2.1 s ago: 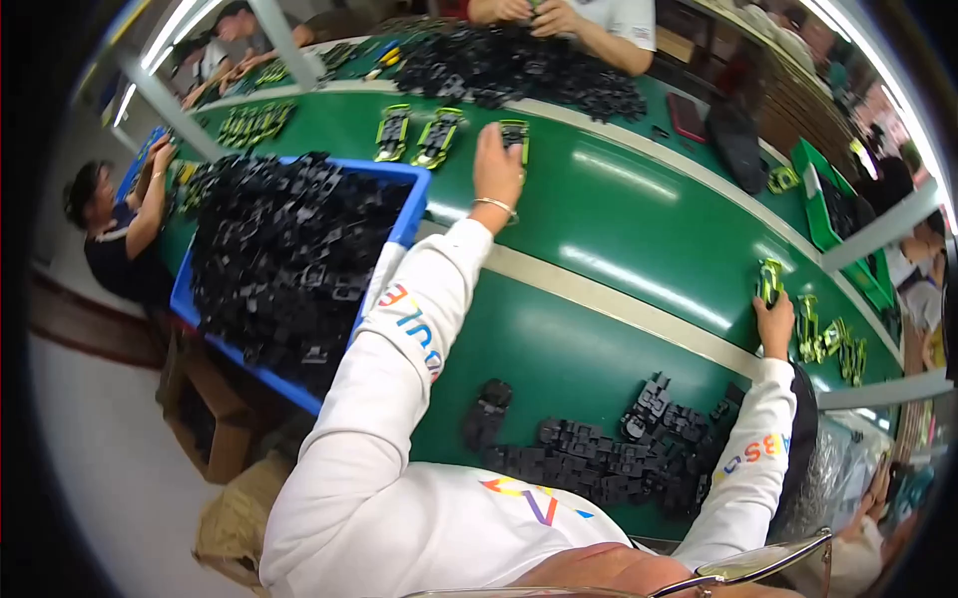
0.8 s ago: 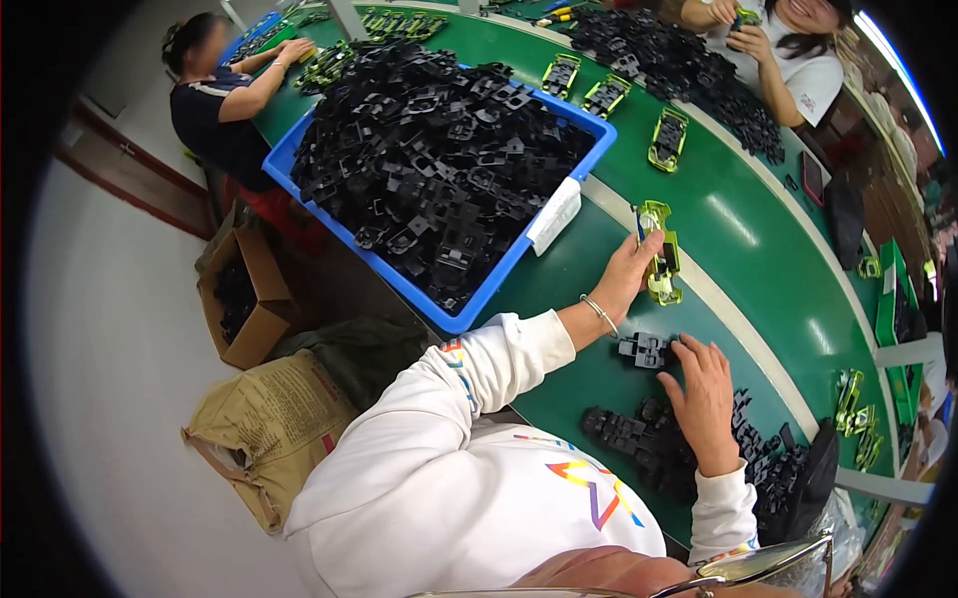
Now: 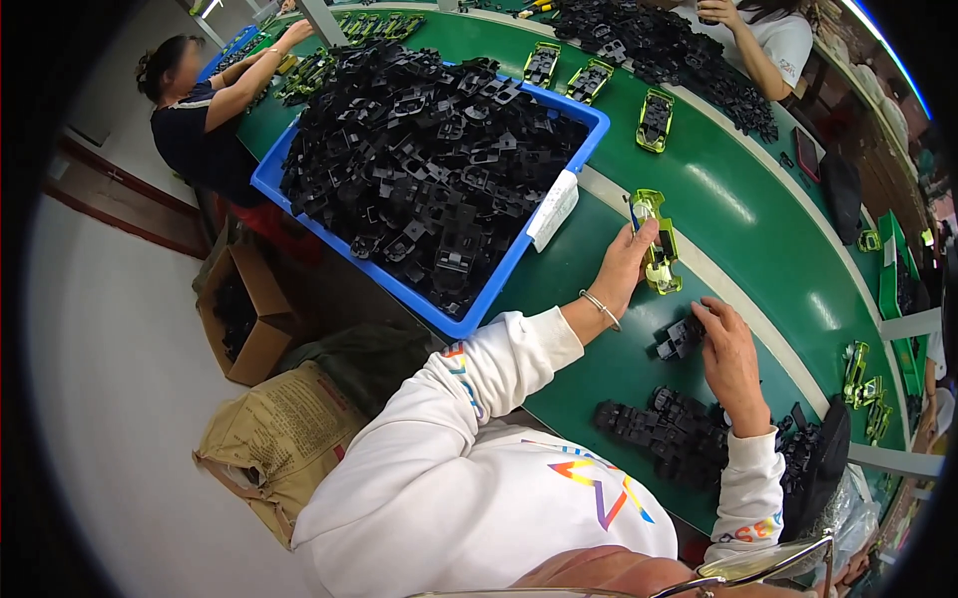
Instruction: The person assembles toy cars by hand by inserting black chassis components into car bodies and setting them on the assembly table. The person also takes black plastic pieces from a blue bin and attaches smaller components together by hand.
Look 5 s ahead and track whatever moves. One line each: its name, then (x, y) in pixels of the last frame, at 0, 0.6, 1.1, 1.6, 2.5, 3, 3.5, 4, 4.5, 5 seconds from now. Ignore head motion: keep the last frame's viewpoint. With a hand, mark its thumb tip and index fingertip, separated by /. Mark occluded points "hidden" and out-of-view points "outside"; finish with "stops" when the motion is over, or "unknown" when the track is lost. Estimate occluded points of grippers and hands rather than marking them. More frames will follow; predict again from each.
lime green toy car body: (654, 241) (652, 239) (651, 234) (652, 244) (665, 256) (674, 261) (675, 277) (694, 297) (699, 305) (711, 307)
black plastic chassis insert: (680, 336) (679, 339) (690, 325) (697, 319) (675, 256) (673, 258) (675, 270) (696, 290) (701, 297) (714, 299)
left hand: (650, 219)/(662, 233) (648, 219)/(659, 231) (638, 211)/(652, 227) (633, 220)/(655, 225) (633, 238)/(674, 249) (675, 272)/(677, 260) (678, 273)/(680, 260) (695, 296)/(696, 265) (701, 295)/(705, 276) (718, 299)/(717, 267)
right hand: (714, 343)/(697, 311) (693, 342)/(695, 314) (710, 337)/(713, 311) (689, 343)/(715, 310) (665, 293)/(690, 259) (678, 305)/(695, 268) (688, 309)/(699, 276) (704, 300)/(710, 272) (705, 308)/(708, 277) (714, 310)/(722, 277)

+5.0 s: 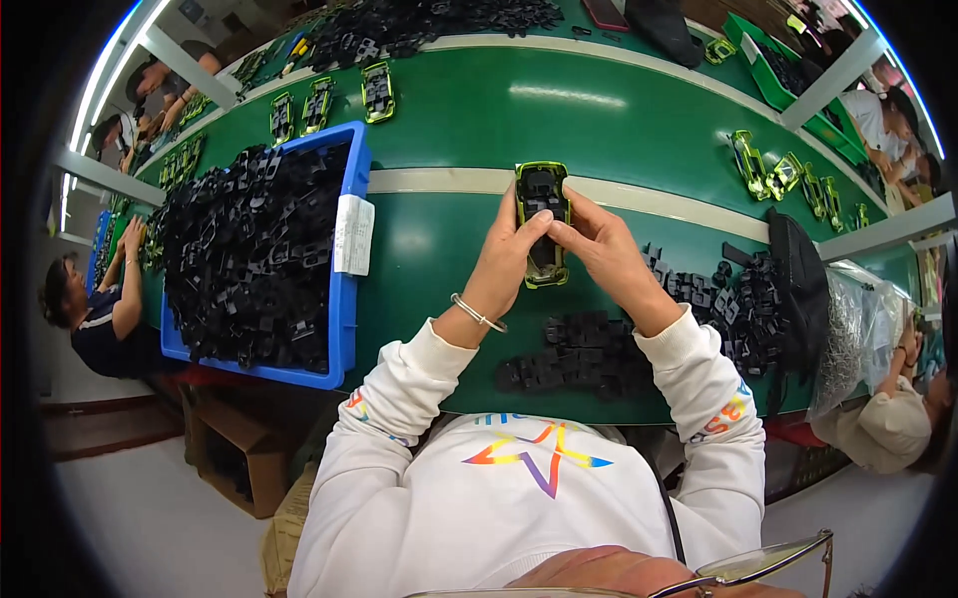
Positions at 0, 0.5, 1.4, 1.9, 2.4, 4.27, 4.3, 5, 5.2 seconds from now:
lime green toy car body: (542, 223) (546, 186) (447, 84) (408, 86) stops
lime green toy car body: (748, 163) (748, 163) (746, 164) (582, 163) (485, 222) (476, 217) (477, 217) (486, 231) (489, 234)
black plastic chassis insert: (542, 214) (547, 179) (446, 80) (409, 84) stops
black plastic chassis insert: hidden hidden (647, 284) (647, 284) (647, 284) (483, 214) (485, 214) (488, 226) (491, 228)
left hand: (547, 211)/(539, 179) (539, 172)/(536, 163) (449, 82)/(422, 72) (565, 162)/(568, 149) (451, 196)/(484, 188) (445, 216)/(487, 193) (445, 216)/(486, 194) (495, 233)/(497, 201) (500, 234)/(502, 201)
right hand: (552, 223)/(549, 185) (591, 223)/(595, 175) (740, 176)/(760, 165) (576, 201)/(596, 154) (677, 273)/(678, 255) (500, 255)/(504, 201) (502, 255)/(506, 202) (518, 273)/(511, 215) (524, 272)/(514, 216)

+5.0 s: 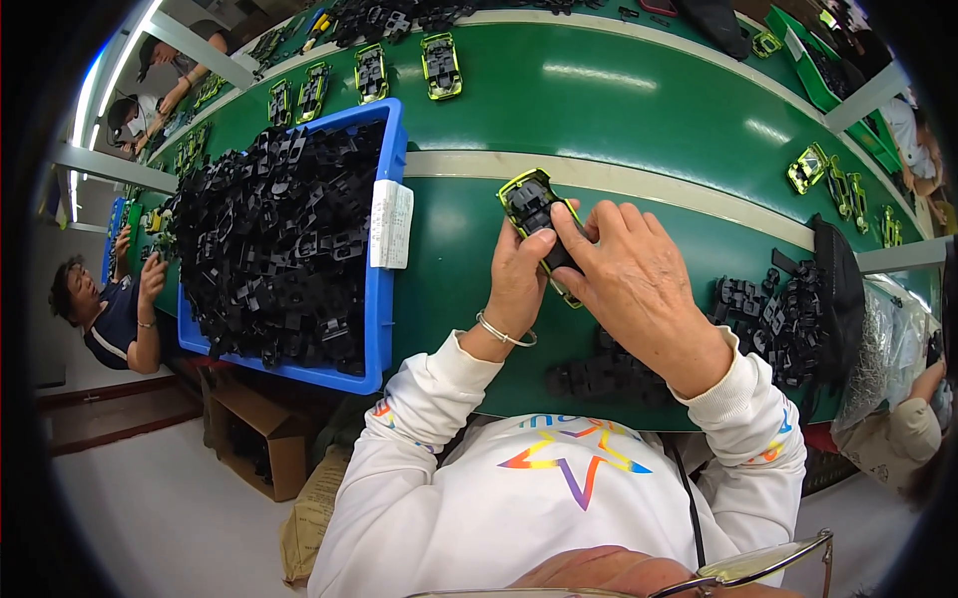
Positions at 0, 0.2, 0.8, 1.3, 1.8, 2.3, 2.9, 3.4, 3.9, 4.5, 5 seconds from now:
lime green toy car body: (542, 232) (545, 234) (561, 223) (590, 197) (555, 129) (466, 74) (464, 67) stops
lime green toy car body: (808, 167) (808, 167) (808, 167) (808, 167) (808, 167) (796, 156) (729, 152) (547, 240) (552, 222) (540, 219) (515, 230)
black plastic chassis insert: (540, 224) (543, 227) (560, 216) (592, 190) (559, 120) (470, 69) (464, 64) stops
black plastic chassis insert: hidden hidden (633, 335) (633, 335) (633, 335) (633, 335) (633, 335) (633, 335) (633, 267) (545, 208) (542, 214)
left hand: (547, 231)/(547, 195) (552, 232)/(552, 195) (562, 219)/(553, 172) (601, 202)/(589, 178) (562, 124)/(548, 105) (467, 64)/(457, 59) (590, 110)/(557, 87) (503, 191)/(532, 191) (501, 188)/(542, 180) (498, 197)/(546, 182) (511, 207)/(550, 188)
right hand: (572, 276)/(568, 213) (577, 275)/(570, 215) (580, 228)/(577, 234) (611, 209)/(602, 209) (644, 176)/(648, 159) (765, 155)/(805, 165) (728, 162)/(722, 149) (663, 347)/(644, 296) (657, 295)/(649, 242) (556, 248)/(572, 191) (564, 251)/(567, 191)

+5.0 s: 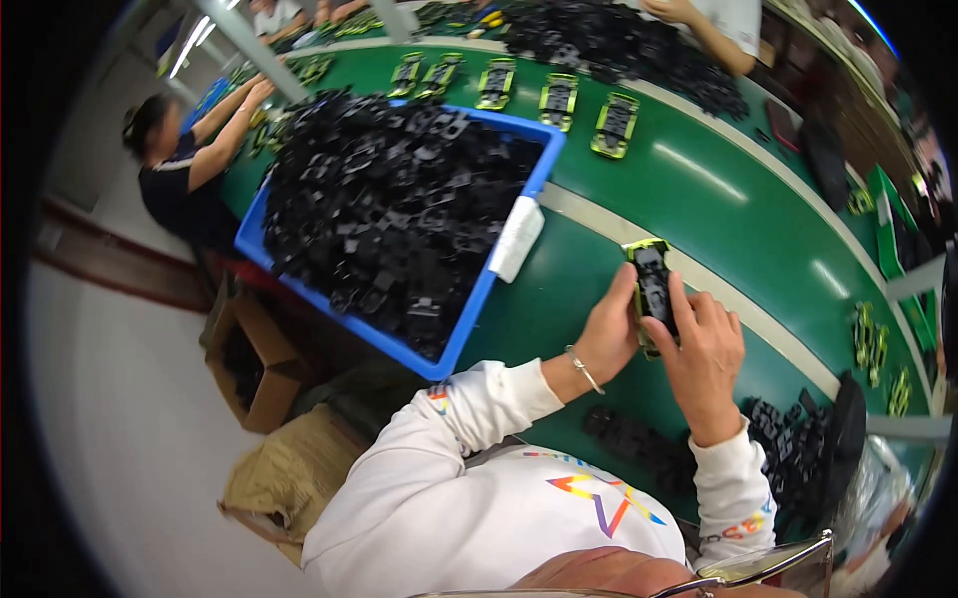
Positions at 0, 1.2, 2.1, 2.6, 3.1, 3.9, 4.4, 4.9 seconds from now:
lime green toy car body: (651, 295) (663, 313) (720, 321) (650, 179) (647, 142) (677, 159) stops
lime green toy car body: (864, 332) (864, 332) (864, 332) (864, 332) (852, 314) (728, 288) (636, 266) (665, 274)
black plastic chassis insert: (654, 287) (662, 300) (709, 306) (648, 172) (647, 138) (677, 155) stops
black plastic chassis insert: (617, 431) (617, 431) (617, 431) (617, 431) (617, 431) (617, 431) (618, 418) (680, 363)
left hand: (621, 268)/(657, 266) (662, 302)/(668, 272) (687, 305)/(684, 282) (646, 168)/(627, 146) (643, 142)/(622, 118) (705, 280)/(715, 274) (604, 234)/(627, 238) (626, 241)/(646, 250)
right hand: (653, 324)/(677, 276) (669, 321)/(661, 314) (686, 326)/(682, 304) (782, 293)/(790, 276) (843, 327)/(859, 327) (702, 318)/(727, 281) (610, 443)/(613, 395) (672, 382)/(702, 327)

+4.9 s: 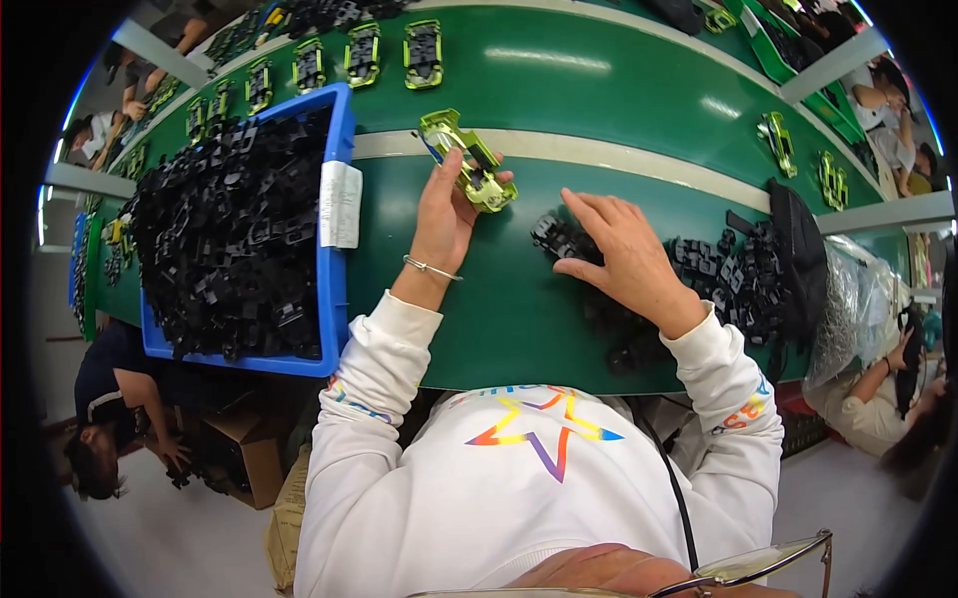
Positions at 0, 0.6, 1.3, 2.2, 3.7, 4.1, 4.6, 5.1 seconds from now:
lime green toy car body: (467, 160) (472, 176) (487, 183) (489, 193) (526, 221) (538, 239) (546, 221) (548, 217)
black plastic chassis insert: (566, 241) (562, 187) (500, 181) (493, 187) (526, 216) (537, 232) (545, 215) (546, 210)
left hand: (447, 150)/(478, 148) (434, 167)/(487, 153) (455, 179)/(505, 167) (448, 185)/(505, 156) (526, 223)/(530, 181) (543, 241)/(553, 207) (544, 201)/(558, 190) (560, 218)/(556, 186)
right hand: (568, 263)/(570, 194) (561, 229)/(581, 170) (503, 221)/(520, 157) (511, 232)/(513, 160) (520, 170)/(518, 163) (522, 183)/(522, 191) (539, 168)/(539, 178) (555, 162)/(543, 166)

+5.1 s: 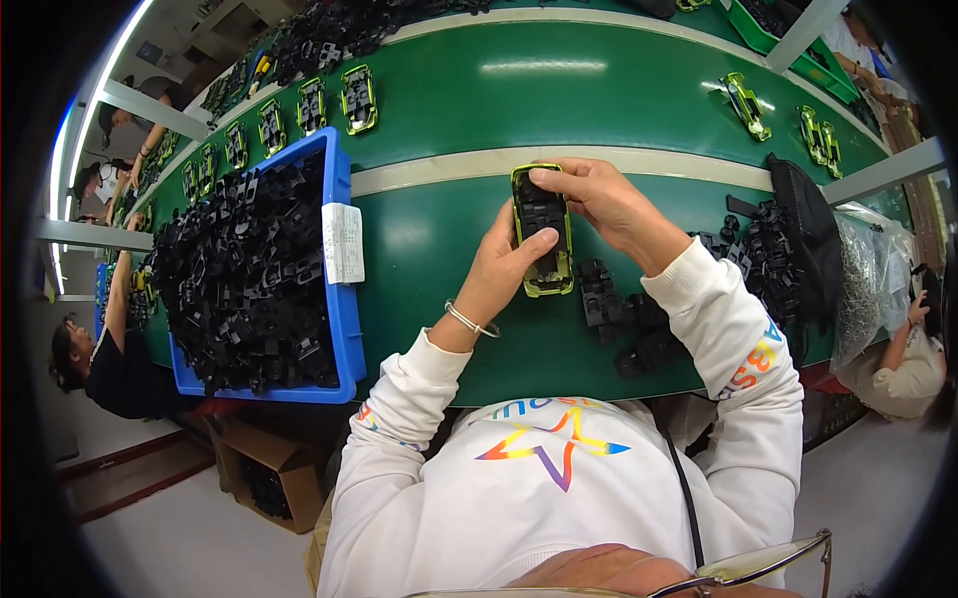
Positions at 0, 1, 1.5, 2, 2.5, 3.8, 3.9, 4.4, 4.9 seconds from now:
lime green toy car body: (542, 229) (540, 169) (413, 91) (393, 91) stops
lime green toy car body: (745, 106) (745, 106) (745, 106) (736, 99) (570, 158) (449, 225) (454, 223) (469, 230) (466, 239)
black plastic chassis insert: (542, 221) (538, 162) (411, 86) (392, 87) stops
black plastic chassis insert: (599, 298) (599, 298) (599, 298) (599, 298) (599, 298) (474, 221) (479, 222) (485, 229) (487, 234)
left hand: (549, 229)/(544, 197) (547, 164)/(519, 132) (414, 82)/(396, 77) (410, 80)/(380, 65) (525, 140)/(548, 137) (421, 211)/(491, 192) (425, 212)/(494, 193) (442, 221)/(496, 195) (490, 240)/(488, 188)
right hand: (536, 174)/(528, 179) (568, 130)/(563, 133) (716, 124)/(715, 114) (721, 122)/(746, 121) (598, 207)/(606, 171) (498, 262)/(487, 202) (509, 265)/(495, 205) (515, 269)/(499, 209) (513, 274)/(499, 219)

